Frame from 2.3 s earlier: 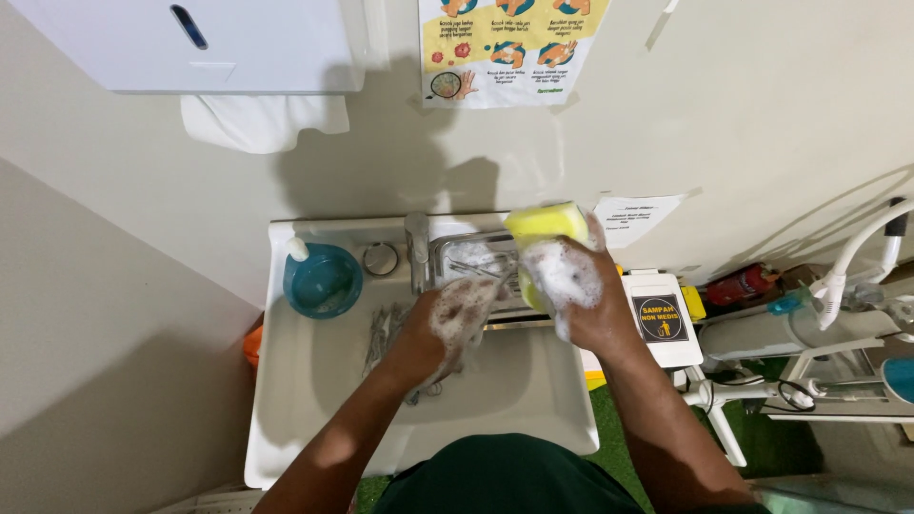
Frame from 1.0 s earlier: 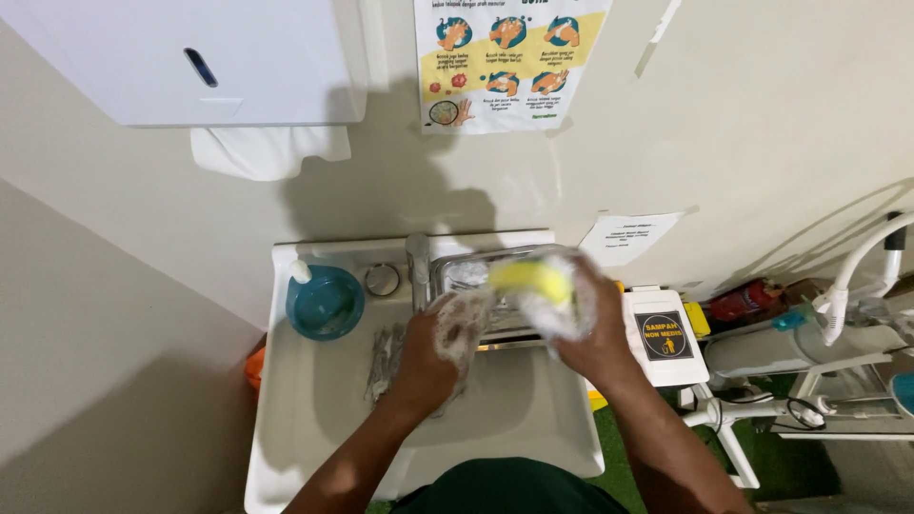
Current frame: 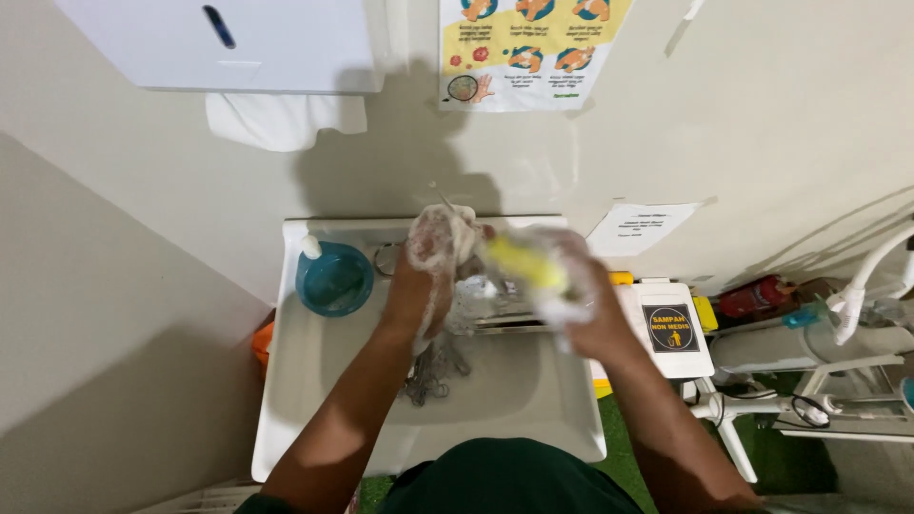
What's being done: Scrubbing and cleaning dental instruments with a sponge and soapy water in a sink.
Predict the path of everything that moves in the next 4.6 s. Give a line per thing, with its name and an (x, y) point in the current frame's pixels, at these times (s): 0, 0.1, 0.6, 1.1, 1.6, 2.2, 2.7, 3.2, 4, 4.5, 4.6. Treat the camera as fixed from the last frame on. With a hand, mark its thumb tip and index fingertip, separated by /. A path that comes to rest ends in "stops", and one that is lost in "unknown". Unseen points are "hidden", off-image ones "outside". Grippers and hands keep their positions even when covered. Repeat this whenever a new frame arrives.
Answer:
yellow sponge: (526, 264) (503, 304) (530, 292) (525, 300) (471, 247) (516, 286) (532, 289) (542, 296) (475, 285) stops
thin metal dental instrument: (460, 221) (458, 228) (459, 232) (410, 311) hidden hidden hidden hidden hidden hidden hidden
thin metal dental instrument: hidden hidden hidden hidden hidden hidden hidden hidden (466, 341) (461, 325) (465, 321)
left hand: (452, 221)/(474, 218) (449, 221)/(465, 217) (462, 230)/(463, 233) (420, 290)/(426, 278) (422, 320)/(431, 319) (426, 316)/(431, 337) (432, 319)/(438, 335) (442, 328)/(447, 339) (466, 333)/(474, 319) (474, 325)/(480, 318) (475, 326)/(479, 324)
right hand: (520, 316)/(518, 276) (514, 325)/(503, 289) (529, 323)/(507, 276) (520, 312)/(515, 282) (479, 224)/(467, 232) (535, 262)/(504, 263) (544, 264)/(523, 270) (552, 272)/(537, 278) (484, 320)/(475, 292) stops

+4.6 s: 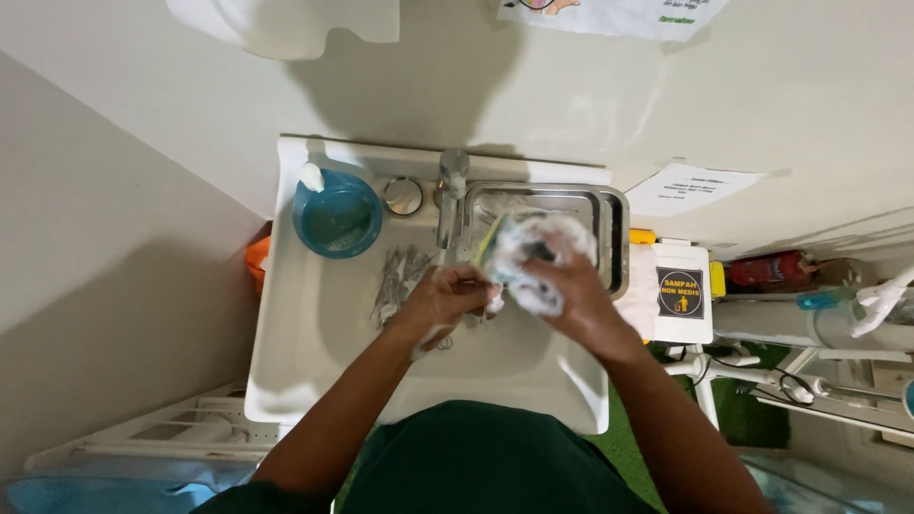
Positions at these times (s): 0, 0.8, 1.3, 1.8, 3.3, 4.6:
yellow sponge: (503, 246) (496, 269) (518, 289) (532, 308) (587, 344) (430, 267)
thin metal dental instrument: (483, 286) (449, 186) (460, 191) (467, 215) hidden hidden
left hand: (495, 294)/(498, 289) (454, 201)/(467, 203) (445, 199)/(473, 196) (467, 221)/(483, 217) (432, 280)/(430, 271) (409, 281)/(407, 266)
right hand: (511, 291)/(503, 263) (527, 301)/(513, 247) (564, 318)/(523, 267) (580, 317)/(538, 273) (640, 355)/(591, 316) (451, 260)/(441, 250)

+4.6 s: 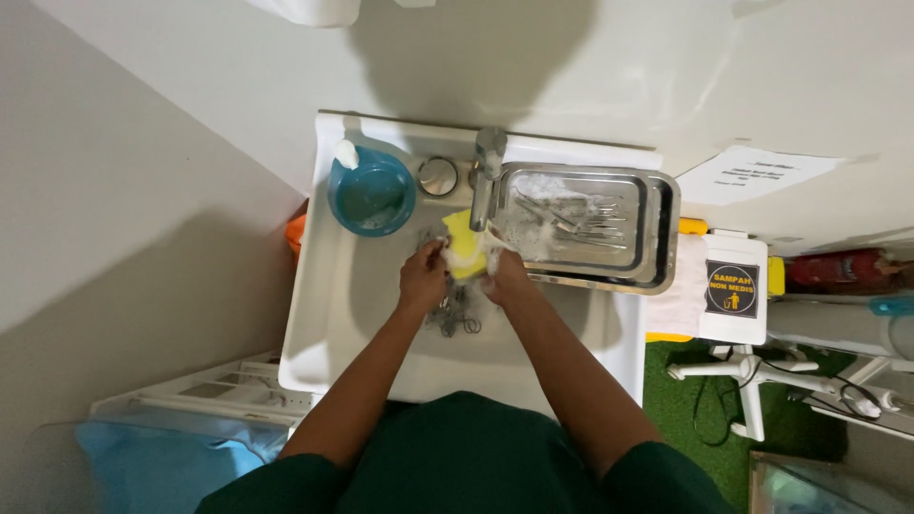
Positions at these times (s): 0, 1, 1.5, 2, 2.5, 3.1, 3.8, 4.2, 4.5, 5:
yellow sponge: (464, 244) (470, 276) (593, 272) (640, 284) (634, 270) (603, 262) (624, 269) (622, 267) (627, 272) (630, 272)
left hand: (442, 257)/(442, 242) (465, 263)/(469, 250) (425, 271)/(425, 248) (514, 268)/(508, 256) (529, 221)/(532, 213) (505, 201)/(504, 167) (536, 223)/(543, 214) (544, 225)/(549, 219) (549, 224)/(548, 221) (563, 210)/(554, 206)
right hand: (487, 239)/(477, 227) (478, 283)/(467, 244) (590, 280)/(611, 245) (647, 277)/(665, 264) (643, 265)/(654, 244) (613, 254)/(614, 245) (642, 260)/(634, 256) (640, 259)/(631, 255) (648, 264)/(636, 259) (646, 263)/(639, 260)

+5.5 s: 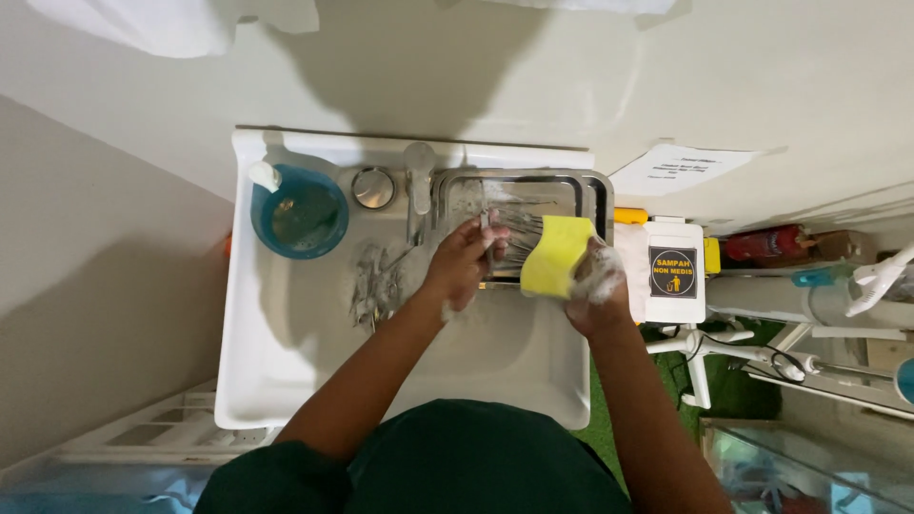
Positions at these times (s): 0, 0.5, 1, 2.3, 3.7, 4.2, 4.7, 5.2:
yellow sponge: (557, 257) (497, 239) (500, 203) (541, 201) (502, 235) (502, 220) (500, 240) (518, 270)
metal dental tweezers: (487, 240) (471, 243) (477, 244) (472, 203) (486, 202) (487, 201) (493, 197) (487, 215)
left hand: (491, 229)/(496, 220) (477, 247)/(480, 219) (489, 242)/(501, 219) (457, 239)/(472, 209) (466, 235)/(472, 210) (470, 235)/(476, 207) (471, 243)/(483, 203) (485, 201)/(506, 190)
right hand: (545, 257)/(543, 246) (508, 294)/(515, 253) (511, 240)/(507, 221) (533, 234)/(558, 178) (520, 281)/(524, 211) (516, 256)/(514, 205) (495, 287)/(513, 235) (517, 325)/(541, 281)

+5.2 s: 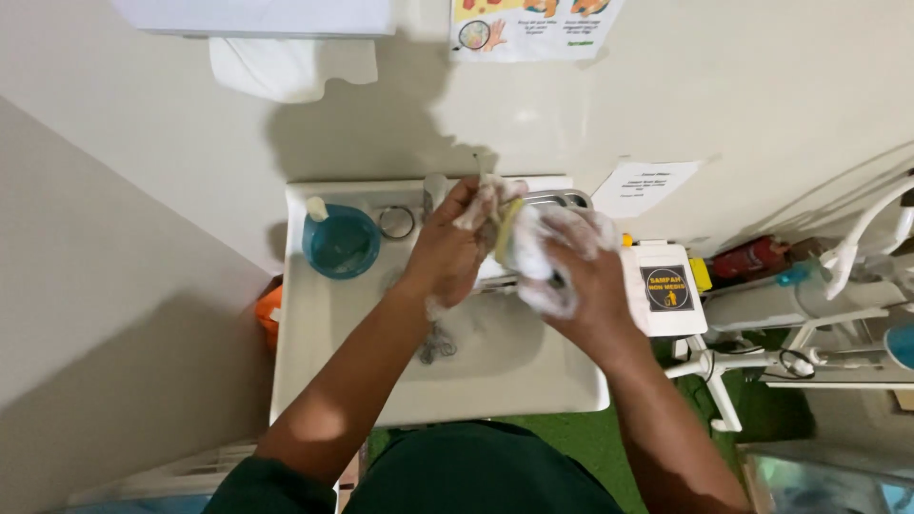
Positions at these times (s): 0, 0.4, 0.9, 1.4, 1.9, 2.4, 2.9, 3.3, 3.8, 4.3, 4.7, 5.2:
yellow sponge: (517, 236) (542, 242) (523, 220) (521, 224) (519, 240) (510, 224) (529, 253) (490, 248) (538, 237) (525, 213) (569, 193) (596, 186)
metal dental tweezers: (488, 203) (489, 186) (494, 178) (498, 173) (490, 180) (492, 188) (473, 199) (469, 207) (469, 206) (492, 236) (504, 218) (507, 207)
left hand: (486, 191)/(500, 184) (471, 166)/(486, 159) (485, 159)/(499, 147) (490, 160)/(500, 144) (481, 166)/(488, 149) (492, 186)/(502, 174) (458, 170)/(472, 165) (450, 186)/(469, 177) (471, 236)/(482, 212) (484, 254)/(496, 224) (488, 252)/(500, 218) (494, 228)/(503, 210)
right hand: (523, 280)/(535, 240) (542, 287)/(541, 238) (525, 274)/(529, 237) (514, 266)/(521, 238) (517, 287)/(520, 248) (512, 256)/(513, 234) (538, 261)/(525, 219) (492, 281)/(488, 232) (555, 235)/(558, 205) (536, 235)/(541, 176) (575, 187)/(566, 148) (582, 192)/(568, 158)

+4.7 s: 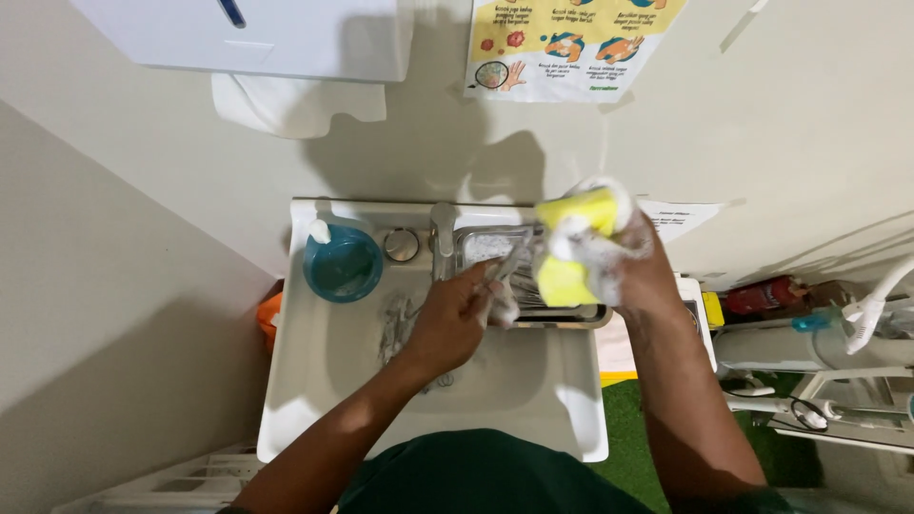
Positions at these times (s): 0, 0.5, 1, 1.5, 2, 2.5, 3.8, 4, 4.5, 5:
yellow sponge: (574, 247) (603, 241) (535, 251) (582, 240) (554, 247) (552, 253) (601, 270) (557, 261) (522, 258) (534, 271)
metal dental tweezers: (508, 260) (512, 250) (499, 264) (505, 236) (507, 250) (509, 249) (515, 245) (514, 244) (507, 243) (504, 237)
left hand: (489, 295)/(504, 259) (496, 272)/(508, 251) (495, 278)/(504, 240) (487, 267)/(490, 232) (495, 278)/(504, 240) (493, 282)/(504, 240) (482, 276)/(496, 243) (480, 267)/(496, 244) (474, 264)/(493, 238) (469, 261)/(487, 233)
right hand: (581, 241)/(574, 200) (588, 246)/(576, 208) (531, 266)/(543, 225) (583, 240)/(588, 212) (556, 258)/(554, 225) (556, 268)/(561, 230) (602, 261)/(609, 204) (554, 283)/(568, 253) (522, 279)/(531, 243) (528, 270)/(535, 231)

